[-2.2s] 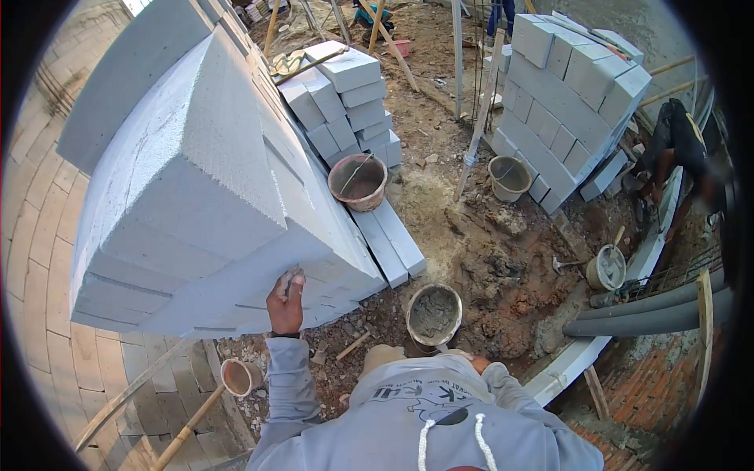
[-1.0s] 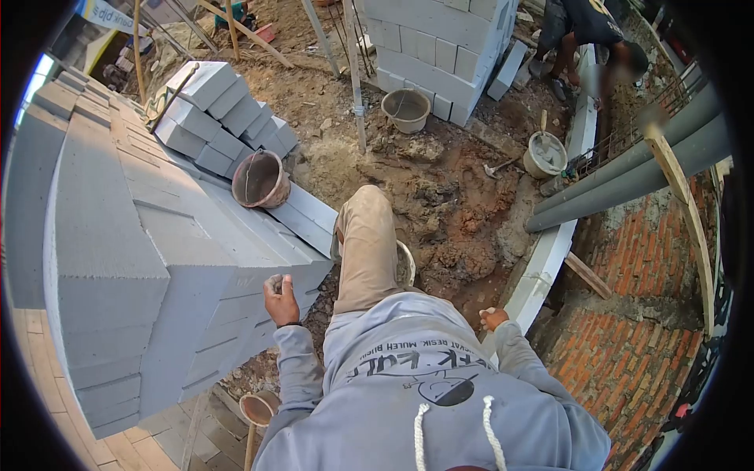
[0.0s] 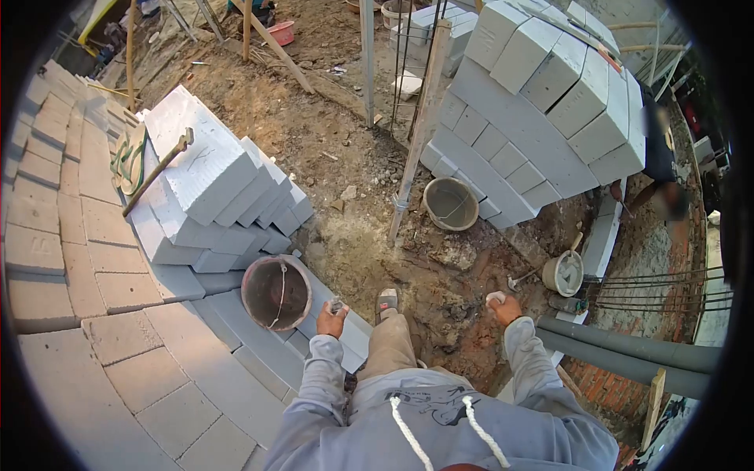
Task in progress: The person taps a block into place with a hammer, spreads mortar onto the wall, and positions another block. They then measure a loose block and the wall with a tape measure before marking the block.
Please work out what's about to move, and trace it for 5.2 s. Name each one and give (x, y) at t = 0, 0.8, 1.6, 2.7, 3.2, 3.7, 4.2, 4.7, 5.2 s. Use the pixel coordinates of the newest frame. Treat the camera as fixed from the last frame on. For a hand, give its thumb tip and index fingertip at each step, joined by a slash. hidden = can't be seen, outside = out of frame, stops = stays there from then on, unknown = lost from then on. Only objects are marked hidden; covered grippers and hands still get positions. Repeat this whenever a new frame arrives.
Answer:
white broken concrete block piece: (408, 84) (408, 84) (408, 84) (408, 84) (408, 84) (408, 84) (408, 84) (407, 86) (395, 43)
silver tape measure: hidden hidden hidden hidden hidden outside (408, 56) (402, 89) (393, 49)
left hand: (345, 309)/(336, 300) (329, 147)/(326, 148) (301, 57)/(303, 60) outside/(359, 0) (387, 19)/(386, 21) (393, 14)/(392, 17) (401, 57)/(400, 57) (416, 79)/(410, 86) (395, 34)/(394, 41)
right hand: (491, 300)/(488, 299) (469, 255)/(470, 261) (446, 172)/(446, 180) (331, 72)/(330, 79) (342, 51)/(342, 57) outside (410, 54)/(411, 60) (404, 88)/(405, 91) (395, 48)/(398, 53)

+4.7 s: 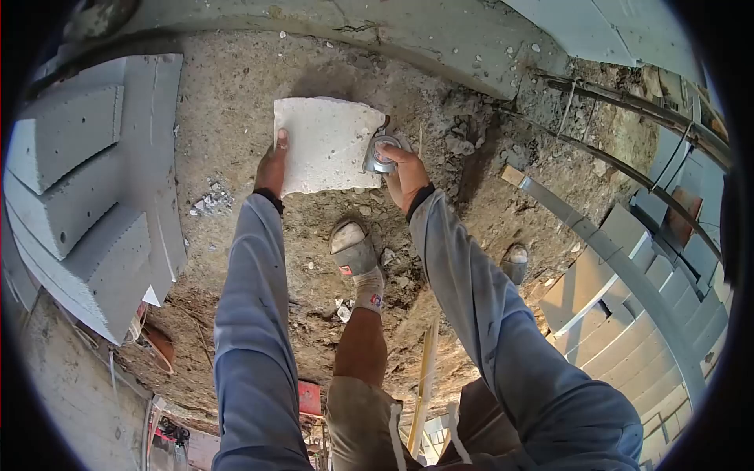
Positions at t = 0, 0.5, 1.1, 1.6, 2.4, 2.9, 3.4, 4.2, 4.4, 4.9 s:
white broken concrete block piece: (326, 144) (344, 383) hidden hidden hidden hidden hidden hidden hidden hidden
silver tape measure: (383, 153) (492, 383) outside (540, 452) (563, 420) (573, 418) hidden hidden hidden hidden
left hand: (280, 132)/(290, 138) (296, 422)/(284, 365) unknown
right hand: (382, 147)/(381, 141) (497, 390)/(487, 344) unknown

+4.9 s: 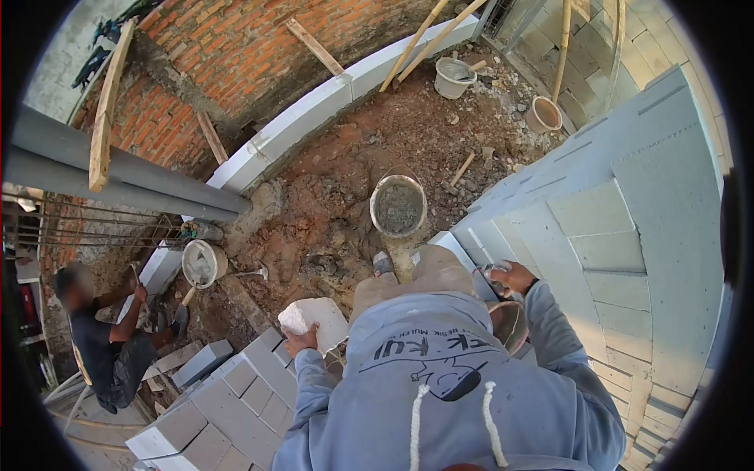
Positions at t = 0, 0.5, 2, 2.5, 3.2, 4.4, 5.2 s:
white broken concrete block piece: (316, 323) (319, 286) (448, 23) (491, 31) (485, 68) stops
silver tape measure: (496, 277) (487, 196) (519, 117) (549, 64) (528, 75) (505, 42) (449, 21)
left hand: (318, 326)/(281, 327) (320, 290)/(280, 291) (456, 6)/outside (498, 8)/(483, 8) (487, 58)/(482, 64) (509, 43)/(506, 45) (452, 22)/(450, 23)
right hand: (490, 275)/(491, 273) (476, 183)/(481, 190) (523, 109)/(519, 115) (548, 57)/(547, 64) (526, 70)/(524, 77) (510, 43)/(510, 45) (512, 65)/(512, 70)

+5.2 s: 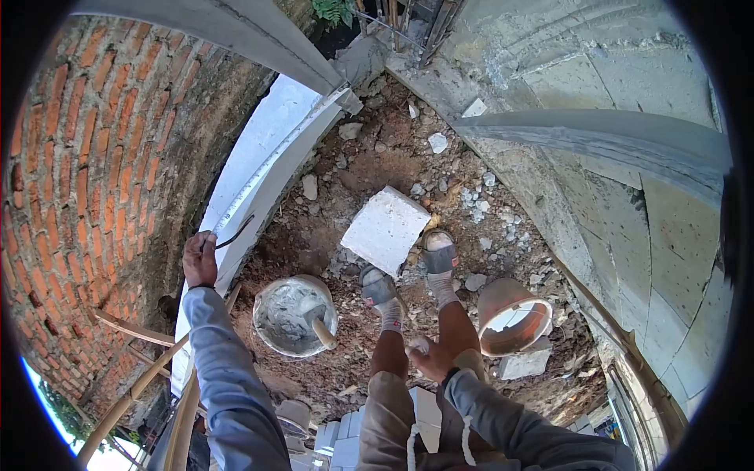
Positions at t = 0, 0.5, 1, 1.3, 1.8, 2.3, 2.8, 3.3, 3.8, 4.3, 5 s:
silver tape measure: (204, 244) (216, 260) (206, 229) (225, 176) (228, 164) (229, 162) (230, 161) (230, 163) (231, 164) (230, 173) (283, 340)
left hand: (212, 239)/(211, 239) (218, 254)/(219, 254) (211, 219)/(212, 220) (232, 168)/(230, 170) (238, 157)/(233, 159) (238, 156)/(234, 157) (238, 158)/(233, 155) (236, 158)/(231, 156) (238, 158)/(233, 157) (234, 167)/(232, 168) (271, 325)/(277, 325)
right hand: (407, 352)/(411, 347) (390, 364)/(396, 364) (388, 360)/(393, 362) (387, 358)/(392, 360) (385, 357)/(388, 360) (386, 355)/(387, 360) (392, 357)/(390, 360) (392, 358)/(392, 362) (387, 357)/(391, 363) (387, 355)/(390, 362) (535, 350)/(550, 340)

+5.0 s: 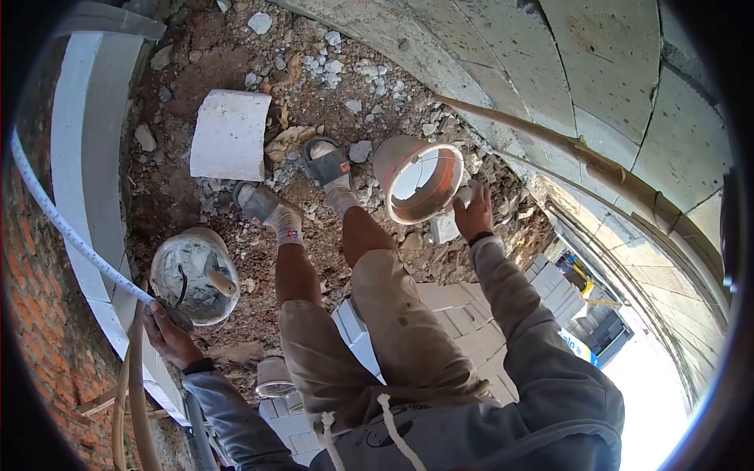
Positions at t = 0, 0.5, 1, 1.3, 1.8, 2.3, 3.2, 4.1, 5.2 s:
silver tape measure: (173, 316) (259, 313) (278, 300) (283, 299) (292, 248) (281, 247) (299, 235) (315, 167) (341, 116)
left hand: (151, 306)/(160, 303) (235, 308)/(245, 303) (255, 296)/(265, 293) (266, 289)/(278, 290) (291, 237)/(294, 238) (274, 232)/(280, 238) (297, 223)/(301, 232) (310, 160)/(313, 158) (318, 149)/(319, 157)
right hand: (459, 199)/(471, 182) (466, 215)/(466, 219) (513, 197)/(515, 211) (512, 183)/(510, 191) (505, 200)/(507, 196) (510, 189)/(515, 185) (499, 219)/(502, 217) (317, 176)/(304, 150) (330, 119)/(334, 116)

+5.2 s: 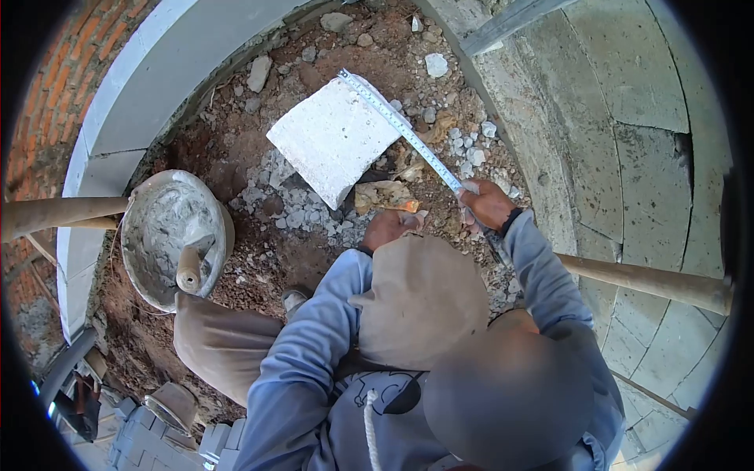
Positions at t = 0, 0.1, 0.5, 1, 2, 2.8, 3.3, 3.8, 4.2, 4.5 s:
silver tape measure: (470, 201) (473, 205) (475, 200) (478, 197) (468, 199) (407, 216) (402, 210) (462, 174) hidden hidden
left hand: (422, 221)/(413, 233) (418, 218)/(408, 230) (407, 216)/(402, 223) (398, 211)/(392, 220) (406, 201)/(403, 198) (412, 223)/(411, 215) (402, 207)/(388, 197) (388, 219)/(395, 218) (331, 237)/(328, 227) (272, 297)/(256, 270)
right hand: (459, 195)/(459, 199) (463, 196)/(462, 200) (467, 193)/(467, 195) (469, 190)/(469, 193) (458, 185)/(456, 196) (428, 191)/(424, 187) (414, 233)/(414, 203) (450, 185)/(463, 162) (418, 150)/(427, 131) (417, 139)/(425, 132)

